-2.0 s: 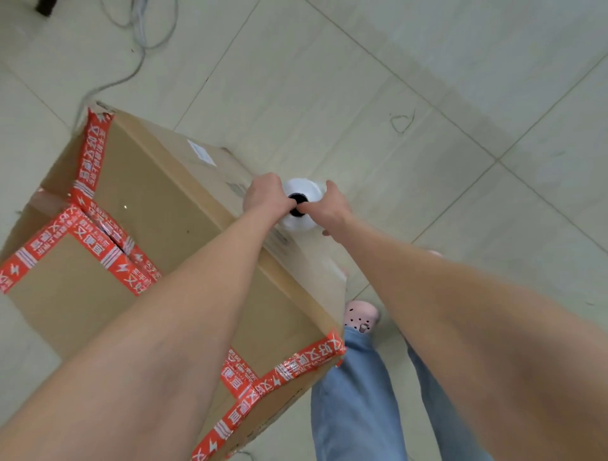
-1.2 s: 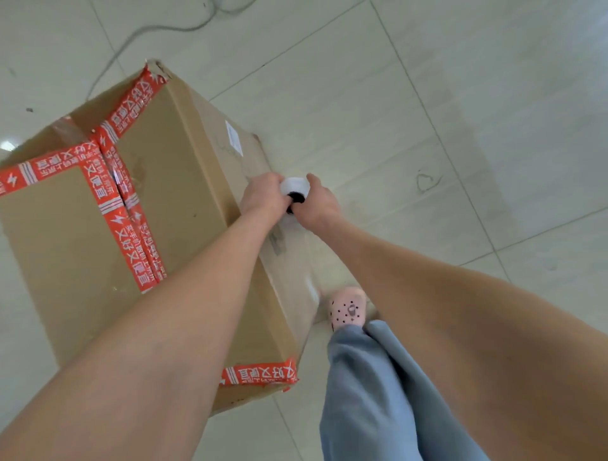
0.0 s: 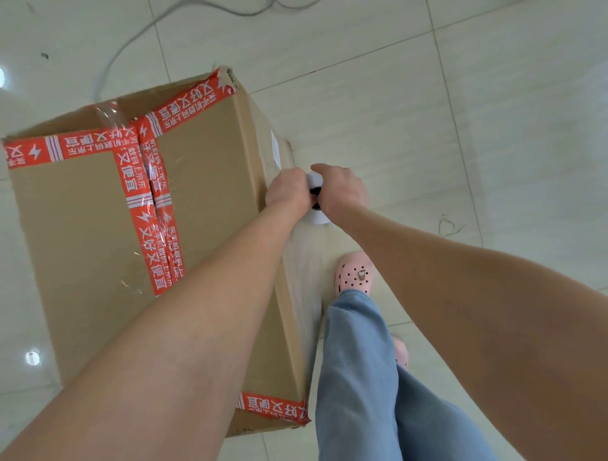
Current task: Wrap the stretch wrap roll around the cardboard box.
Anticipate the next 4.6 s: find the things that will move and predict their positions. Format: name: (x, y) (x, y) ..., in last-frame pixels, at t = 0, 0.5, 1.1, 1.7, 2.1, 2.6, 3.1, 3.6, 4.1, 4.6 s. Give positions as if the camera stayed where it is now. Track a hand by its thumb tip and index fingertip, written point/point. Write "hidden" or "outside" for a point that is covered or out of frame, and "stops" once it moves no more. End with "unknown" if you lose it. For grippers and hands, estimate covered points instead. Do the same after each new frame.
white stretch wrap roll: (315, 198) (315, 181) (309, 155) (301, 132) (296, 110) (280, 100) (269, 79) (250, 61) (231, 53) (207, 60)
left hand: (307, 194)/(301, 191) (300, 174)/(299, 174) (297, 145)/(300, 144) (284, 117)/(285, 112) (279, 91)/(281, 95) (261, 80)/(268, 81) (252, 76)/(246, 66) (233, 62)/(224, 54) (216, 55)/(211, 52) (188, 56)/(188, 58)
right hand: (325, 186)/(315, 170) (323, 176)/(317, 169) (316, 148)/(313, 140) (309, 126)/(311, 117) (303, 95)/(293, 94) (283, 89)/(274, 90) (277, 74)/(274, 67) (255, 58)/(257, 38) (232, 41)/(214, 41) (203, 48)/(200, 47)

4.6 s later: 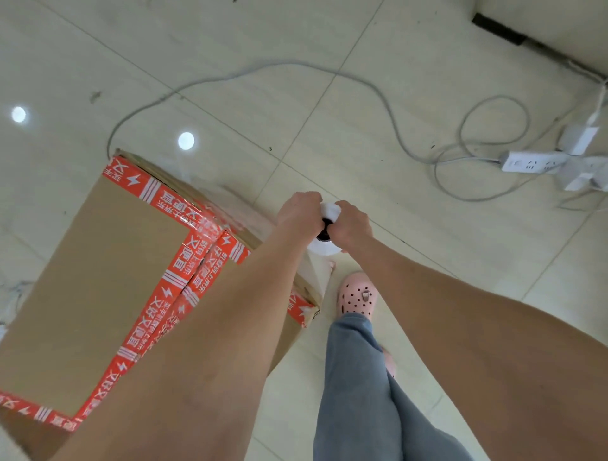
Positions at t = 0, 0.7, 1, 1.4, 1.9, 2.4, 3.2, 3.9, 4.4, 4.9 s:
white stretch wrap roll: (325, 229) (298, 216) (294, 210) (277, 199) (262, 181) (255, 171) (239, 155) (204, 133) (200, 132) (165, 136)
left hand: (314, 218)/(314, 210) (287, 214)/(278, 210) (283, 206)/(276, 204) (263, 199)/(253, 199) (252, 180)/(249, 184) (240, 166)/(243, 164) (227, 154)/(221, 155) (192, 134)/(180, 132) (184, 129)/(183, 128) (158, 140)/(143, 139)
right hand: (330, 226)/(333, 206) (303, 211)/(303, 200) (297, 196)/(291, 198) (276, 190)/(281, 160) (263, 163)/(256, 167) (251, 156)/(245, 159) (233, 140)/(226, 148) (205, 118)/(195, 123) (200, 122)/(200, 124) (160, 125)/(168, 101)

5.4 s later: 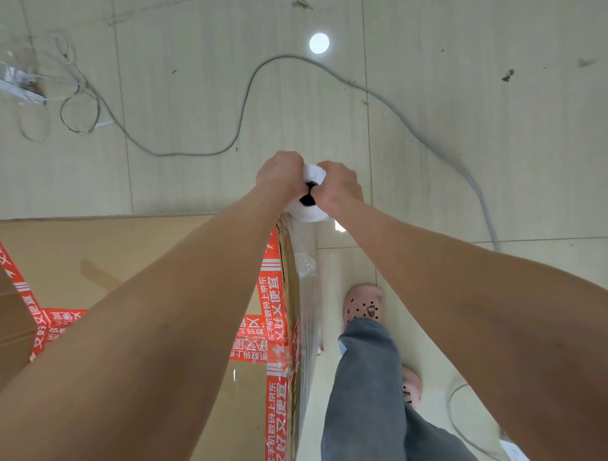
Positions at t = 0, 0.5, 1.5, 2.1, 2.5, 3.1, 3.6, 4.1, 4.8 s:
white stretch wrap roll: (309, 193) (289, 171) (246, 161) (211, 150) (206, 141) (164, 147) (144, 155) (135, 162) (105, 174)
left hand: (301, 185)/(295, 184) (281, 169)/(270, 164) (233, 161)/(222, 160) (205, 151)/(197, 159) (193, 142)/(189, 144) (161, 149)/(152, 157) (142, 162)/(137, 166) (120, 162)/(119, 157) (92, 177)/(88, 177)
right hand: (319, 188)/(313, 181) (290, 176)/(306, 159) (245, 164)/(257, 150) (211, 139)/(210, 115) (206, 136)/(200, 130) (161, 141)/(169, 127) (138, 139)/(134, 144) (134, 155)/(138, 152) (100, 171)/(116, 153)

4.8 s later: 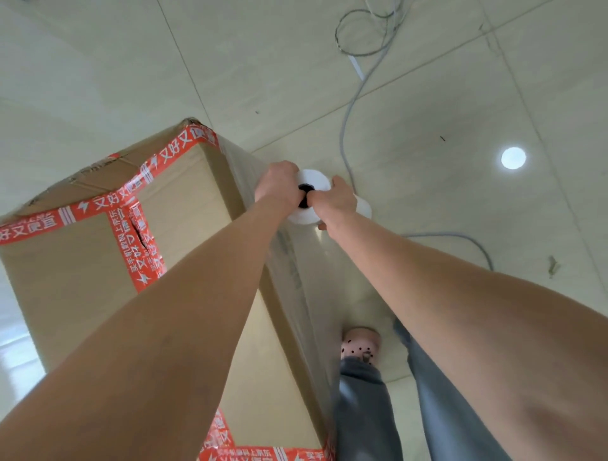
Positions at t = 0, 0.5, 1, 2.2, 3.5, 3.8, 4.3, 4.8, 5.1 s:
white stretch wrap roll: (306, 196) (300, 174) (299, 149) (247, 113) (195, 97) (183, 99) (165, 84) (165, 96) (151, 100)
left hand: (298, 189)/(296, 185) (289, 167)/(285, 159) (286, 141)/(283, 137) (242, 116)/(220, 112) (183, 95)/(181, 93) (169, 99)/(161, 100) (150, 81)/(150, 79) (146, 95)/(136, 86) (136, 99)/(135, 99)
right hand: (308, 195)/(333, 180) (305, 166)/(328, 151) (302, 144)/(304, 138) (249, 107)/(243, 93) (188, 81)/(176, 81) (185, 91)/(184, 70) (157, 69)/(147, 74) (160, 81)/(156, 79) (146, 85)/(134, 88)

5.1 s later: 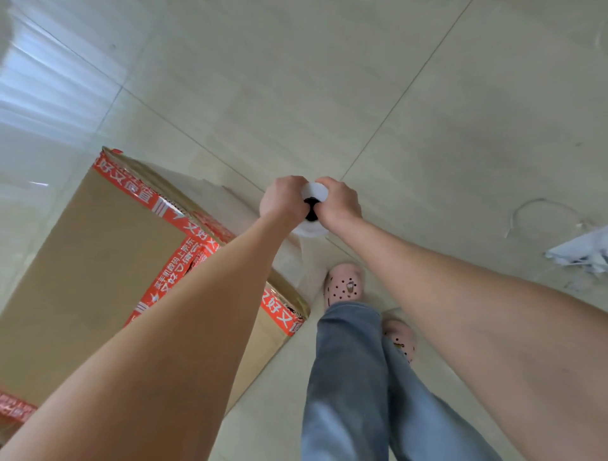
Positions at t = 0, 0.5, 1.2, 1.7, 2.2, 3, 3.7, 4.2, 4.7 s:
white stretch wrap roll: (312, 209) (299, 203) (272, 185) (248, 165) (223, 157) (204, 141) (185, 139) (175, 133) (159, 129)
left hand: (303, 201)/(305, 188) (287, 191)/(294, 169) (258, 174)/(262, 157) (234, 162)/(226, 158) (212, 157)/(207, 159) (189, 140)/(192, 137) (167, 134)/(168, 129) (153, 129)/(152, 124) (140, 127)/(140, 128)
right hand: (320, 203)/(314, 179) (306, 194)/(304, 173) (277, 176)/(267, 156) (251, 164)/(258, 142) (217, 136)/(211, 137) (203, 128)/(185, 125) (187, 129)/(178, 115) (170, 127)/(182, 108) (160, 111)/(146, 107)

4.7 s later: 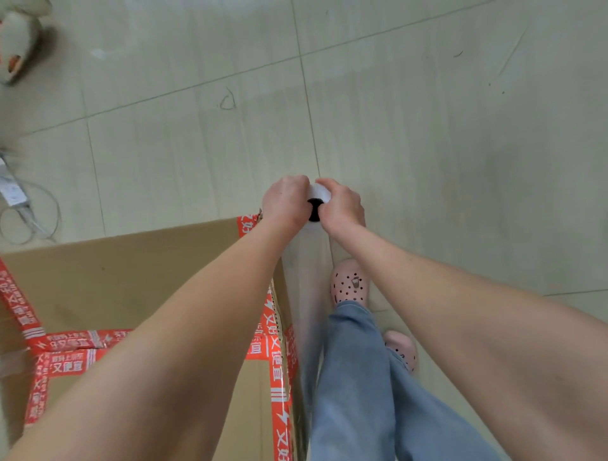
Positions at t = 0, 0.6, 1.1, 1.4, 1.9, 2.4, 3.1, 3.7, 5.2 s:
white stretch wrap roll: (314, 209) (293, 194) (278, 171) (280, 168) (254, 167) (228, 164) (204, 178) (188, 169) (149, 188)
left hand: (302, 197)/(300, 191) (282, 188)/(284, 179) (270, 173)/(260, 180) (267, 164)/(266, 165) (242, 169)/(236, 171) (220, 167)/(218, 172) (201, 184)/(197, 190) (174, 176)/(170, 175) (134, 191)/(136, 189)
right hand: (330, 201)/(320, 176) (303, 188)/(300, 165) (287, 157)/(283, 138) (284, 156)/(273, 142) (256, 165)/(262, 146) (229, 150)/(215, 140) (202, 163)/(187, 159) (190, 160)/(179, 151) (146, 183)/(146, 170)

